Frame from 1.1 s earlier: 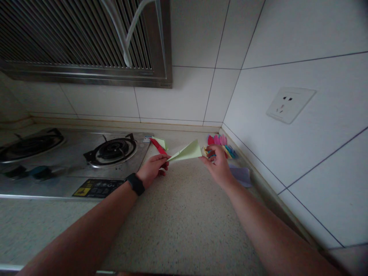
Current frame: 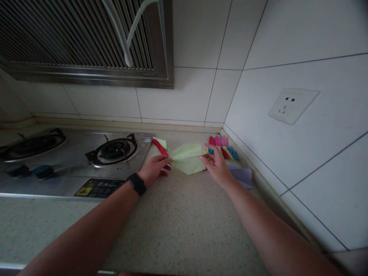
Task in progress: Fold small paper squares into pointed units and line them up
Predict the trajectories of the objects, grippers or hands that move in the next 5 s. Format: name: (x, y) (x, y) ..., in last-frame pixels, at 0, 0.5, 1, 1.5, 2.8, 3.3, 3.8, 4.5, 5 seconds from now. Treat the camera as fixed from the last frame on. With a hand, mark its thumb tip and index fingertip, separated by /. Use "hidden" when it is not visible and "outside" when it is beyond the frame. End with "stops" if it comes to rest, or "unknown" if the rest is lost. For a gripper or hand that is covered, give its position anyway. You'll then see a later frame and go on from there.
large light green paper airplane: (188, 159) (191, 160) (208, 149) (246, 144) (230, 173) (223, 173) (222, 173) (221, 173) (234, 171)
left hand: (174, 158)/(173, 161) (176, 161)/(175, 162) (171, 156)/(175, 158) (172, 159)/(175, 162) (177, 166)/(179, 170) (178, 167)/(179, 171) (178, 167)/(180, 170) (177, 167)/(179, 168) (176, 166)/(179, 166)
right hand: (202, 158)/(205, 146) (204, 158)/(201, 150) (222, 150)/(220, 144) (245, 150)/(243, 148) (245, 169)/(240, 157) (230, 172)/(223, 168) (233, 173)/(224, 171) (233, 173)/(223, 170) (203, 166)/(198, 172)

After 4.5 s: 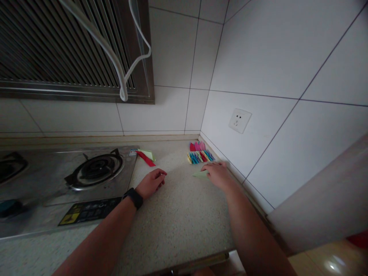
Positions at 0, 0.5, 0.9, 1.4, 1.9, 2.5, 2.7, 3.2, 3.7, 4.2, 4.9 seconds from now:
large light green paper airplane: (201, 174) (210, 172) stops
red folded paper unit: (148, 161) (148, 161) (148, 161) (148, 161) (155, 162) (163, 169) (163, 169) (163, 170) (163, 171) (165, 169) (162, 172)
left hand: (165, 175)/(166, 175) (164, 174)/(166, 174) (158, 172)/(159, 166) (159, 172)/(157, 164) (152, 174)/(153, 169) (158, 178)/(161, 174) (158, 178)/(161, 173) (156, 171)/(158, 170) (158, 169)/(160, 165) (163, 169)/(163, 167) (161, 172)/(159, 173)
right hand: (210, 173)/(202, 171) (187, 171)/(183, 177) (167, 183)/(164, 187) (171, 177)/(168, 181) (173, 175)/(169, 179) (172, 176)/(166, 164) (172, 176)/(166, 166) (171, 173)/(168, 167) (168, 172)/(167, 171) (168, 165)/(166, 168) (165, 170)/(163, 173)

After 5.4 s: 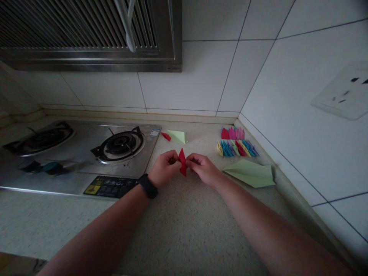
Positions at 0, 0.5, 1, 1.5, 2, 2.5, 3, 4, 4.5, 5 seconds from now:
red folded paper unit: (182, 163) (183, 161) (184, 161) (185, 158) (184, 159) (183, 161) (187, 157) (188, 158) (188, 160) (187, 157)
left hand: (182, 163)/(179, 165) (182, 160)/(180, 160) (182, 159)/(179, 160) (181, 157)/(181, 156) (181, 158)/(181, 156) (181, 160)/(179, 159) (184, 160)/(186, 156) (185, 166)/(185, 164) (186, 167)/(186, 166) (184, 162)/(183, 162)
right hand: (186, 162)/(185, 164) (186, 161)/(185, 164) (187, 161)/(186, 163) (189, 158)/(188, 161) (188, 159)/(187, 162) (186, 162)/(186, 164) (190, 156)/(189, 159) stops

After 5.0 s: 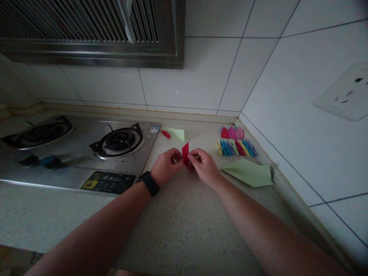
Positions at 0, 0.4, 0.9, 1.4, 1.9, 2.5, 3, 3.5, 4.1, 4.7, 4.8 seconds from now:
red folded paper unit: (186, 155) (185, 153) (183, 156) (192, 150) (186, 155) (183, 156) (185, 155) (185, 156) (183, 158) stops

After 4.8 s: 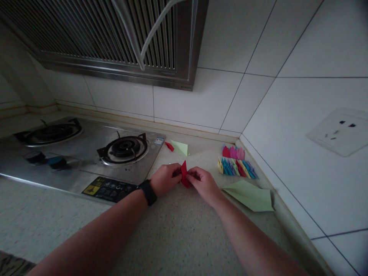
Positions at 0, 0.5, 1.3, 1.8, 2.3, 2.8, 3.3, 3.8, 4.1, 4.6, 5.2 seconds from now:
red folded paper unit: (184, 174) (184, 170) (182, 164) (189, 160) (182, 164) (183, 164) (182, 165) (188, 162) (207, 162) (216, 168) (216, 167)
left hand: (182, 176)/(184, 177) (182, 173)/(184, 174) (176, 157)/(179, 163) (175, 156)/(181, 162) (172, 154)/(175, 154) (176, 159)/(177, 157) (175, 158)/(178, 156) (172, 155)/(175, 153) (180, 166)/(182, 171) (183, 174)/(183, 180) (183, 175)/(181, 180)
right hand: (187, 176)/(186, 175) (187, 177)/(186, 173) (189, 172)/(189, 180) (196, 171)/(196, 178) (191, 175)/(189, 175) (194, 172)/(192, 171) (194, 177)/(192, 178) (197, 175)/(197, 177) (213, 172)/(214, 177) (220, 174)/(223, 180) (219, 174)/(222, 179)

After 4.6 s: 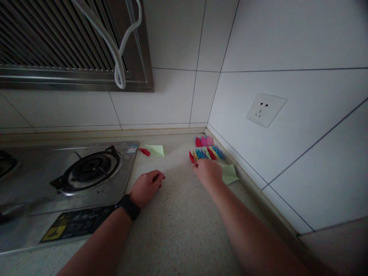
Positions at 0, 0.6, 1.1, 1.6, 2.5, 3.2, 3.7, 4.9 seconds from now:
red folded paper unit: (145, 152) (145, 152) (145, 152) (145, 152) (145, 152) (148, 153) (169, 157) (172, 163)
left hand: (163, 174)/(165, 180) (164, 175)/(164, 180) (164, 175)/(164, 180) (163, 172)/(163, 179) (162, 170)/(162, 172) (145, 152)/(147, 152) (170, 159)/(169, 157) (171, 164)/(173, 166)
right hand: (196, 163)/(200, 167) (196, 163)/(199, 166) (196, 164)/(200, 166) (182, 171)/(185, 175) (166, 189)/(169, 191) (166, 187)/(170, 189) (175, 165)/(174, 169) (178, 172)/(177, 176)

